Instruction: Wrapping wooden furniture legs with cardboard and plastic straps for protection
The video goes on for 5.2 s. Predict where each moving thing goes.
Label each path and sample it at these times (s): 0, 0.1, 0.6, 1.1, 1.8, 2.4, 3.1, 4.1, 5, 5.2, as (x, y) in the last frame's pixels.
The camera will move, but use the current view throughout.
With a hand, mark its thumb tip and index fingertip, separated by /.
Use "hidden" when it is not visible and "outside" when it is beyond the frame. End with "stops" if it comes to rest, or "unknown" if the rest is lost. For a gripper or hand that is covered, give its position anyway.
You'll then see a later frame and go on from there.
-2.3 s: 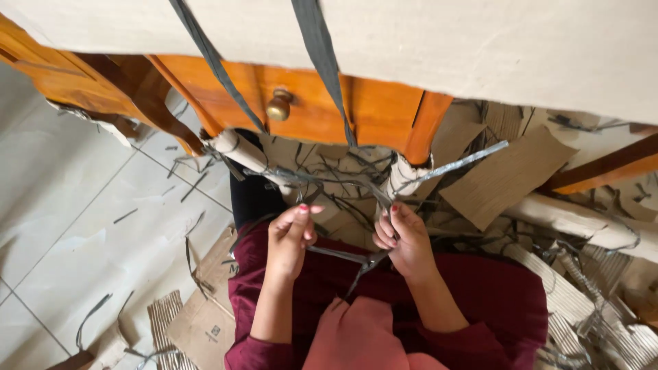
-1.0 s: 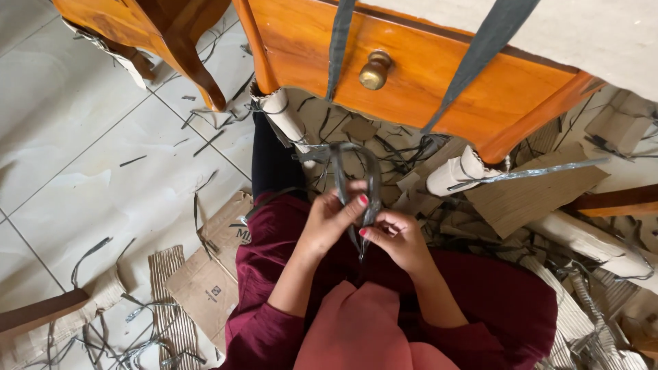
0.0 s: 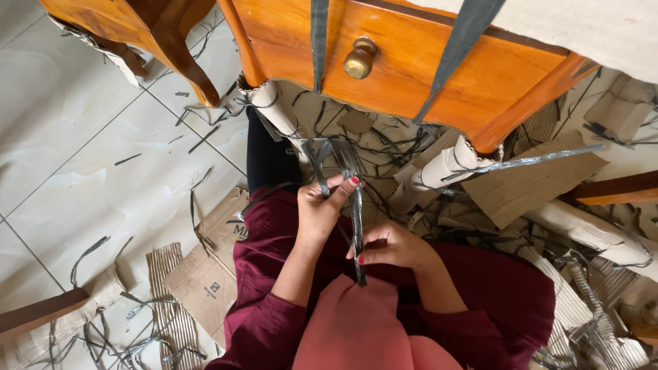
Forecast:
gray plastic strap: (352, 185) (350, 183) (344, 167) (370, 177) (381, 186) (386, 193) (391, 198) (404, 219) (442, 205) (437, 206)
left hand: (359, 176)/(356, 171) (354, 170)/(351, 166) (350, 172)/(347, 169) (380, 203)/(372, 193) (390, 207)/(384, 202) (389, 208)/(382, 202) (381, 199)/(378, 197) (373, 214)/(368, 218) (417, 224)/(405, 184) (424, 211)/(416, 210)
right hand: (353, 265)/(352, 258) (352, 270)/(347, 262) (364, 238)/(365, 232) (372, 192)/(373, 185) (385, 202)/(388, 203) (389, 208)/(390, 206) (405, 210)/(397, 209) (470, 218)/(452, 207) (475, 219)/(466, 222) (456, 221)/(452, 218)

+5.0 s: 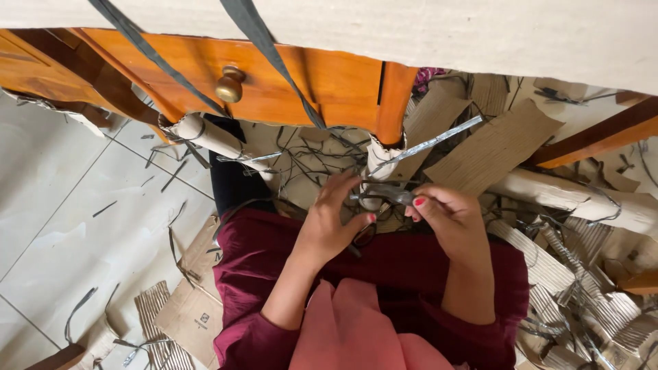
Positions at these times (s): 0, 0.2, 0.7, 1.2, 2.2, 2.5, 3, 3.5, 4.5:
gray plastic strap: (389, 193) (383, 195) (376, 200) (371, 192) (460, 149) (401, 183) (388, 175) (364, 209) (356, 210)
left hand: (371, 216)/(355, 180) (372, 203)/(369, 203) (352, 190)/(361, 187) (326, 187)/(339, 187) (327, 211)/(323, 201) (341, 190)/(339, 177) (361, 169)/(363, 168) (336, 198)/(339, 205) (337, 217)/(339, 217)
right hand: (417, 200)/(411, 205) (400, 207)/(398, 204) (394, 210)/(390, 211) (419, 185)/(419, 190) (492, 160)/(485, 156) (441, 152)/(435, 151) (400, 163)/(397, 163) (384, 192)/(388, 194) (356, 192)/(378, 194)

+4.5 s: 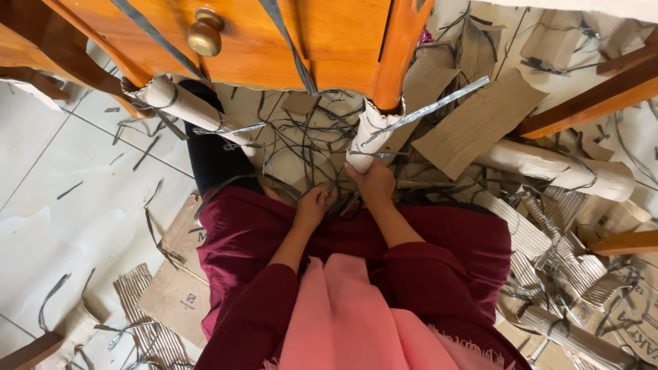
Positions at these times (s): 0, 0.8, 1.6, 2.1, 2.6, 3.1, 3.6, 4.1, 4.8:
gray plastic strap: (344, 185) (350, 185) (347, 192) (359, 192) (363, 191) (373, 177) stops
left hand: (325, 192)/(327, 192) (360, 186)/(355, 175) (318, 203)/(322, 200) (358, 212)/(363, 219) (368, 214)/(370, 217) (364, 179)/(370, 177) (364, 179)/(361, 181) (368, 176)/(369, 175) (366, 179)/(368, 175)
right hand: (345, 165)/(368, 168) (343, 170)/(356, 164) (352, 171)/(357, 158) (355, 171)/(366, 162) (367, 181)/(370, 192) (377, 177)/(375, 187) (382, 176)/(378, 182) (370, 189)/(366, 191) (370, 181)/(370, 173)

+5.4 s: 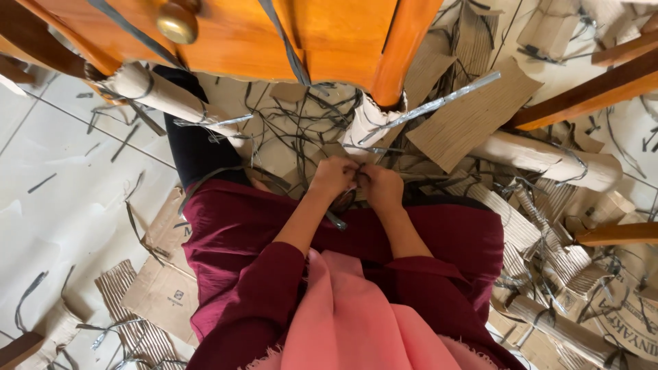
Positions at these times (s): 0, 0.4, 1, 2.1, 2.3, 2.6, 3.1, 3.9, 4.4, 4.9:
gray plastic strap: (357, 173) (358, 173) (357, 176) (353, 191) (354, 191) (354, 182) (352, 184) (352, 184) (356, 174) (356, 177)
left hand: (354, 172)/(358, 169) (356, 180)/(355, 167) (348, 175)/(350, 173) (357, 222)/(351, 228) (362, 219)/(348, 212) (350, 192)/(353, 187) (346, 196)/(352, 190) (343, 183)/(351, 187) (331, 177)/(341, 180) (326, 190)/(335, 183)
right hand: (361, 177)/(361, 170) (361, 171)/(360, 173) (358, 176)/(359, 171) (361, 180)/(361, 183) (361, 179)/(361, 182) (362, 179)/(360, 182) (357, 178)/(357, 181) (358, 179)/(358, 178) (376, 155)/(378, 159) (372, 152)/(373, 150)

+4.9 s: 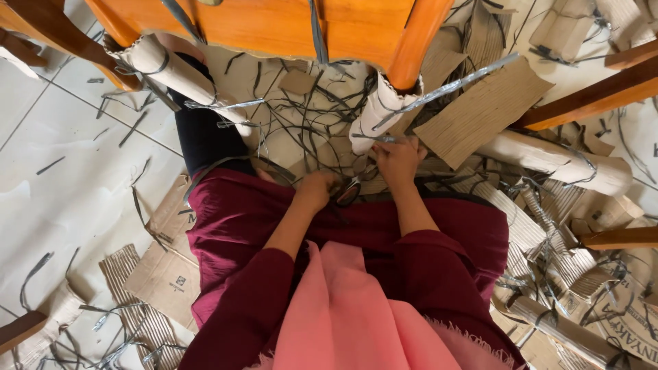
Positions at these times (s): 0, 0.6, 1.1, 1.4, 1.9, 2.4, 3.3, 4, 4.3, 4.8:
gray plastic strap: (359, 172) (364, 163) (367, 158) (367, 160) (368, 164) (364, 163) stops
left hand: (329, 184)/(338, 177) (362, 163)/(359, 157) (364, 163)/(357, 158) (367, 163)/(361, 159) (367, 162)/(360, 159) (361, 168)/(355, 160) (364, 161)/(357, 163) (356, 166)/(356, 164) (365, 162)/(359, 168) (354, 160)/(350, 164)
right hand: (376, 147)/(377, 145) (376, 148)/(378, 149) (377, 148)/(380, 147) (378, 161)/(376, 163) (380, 175)/(375, 173) (362, 173)/(366, 164) (363, 162)/(361, 160) (366, 163)/(364, 160) (363, 167)/(365, 160) (373, 165)/(373, 158)

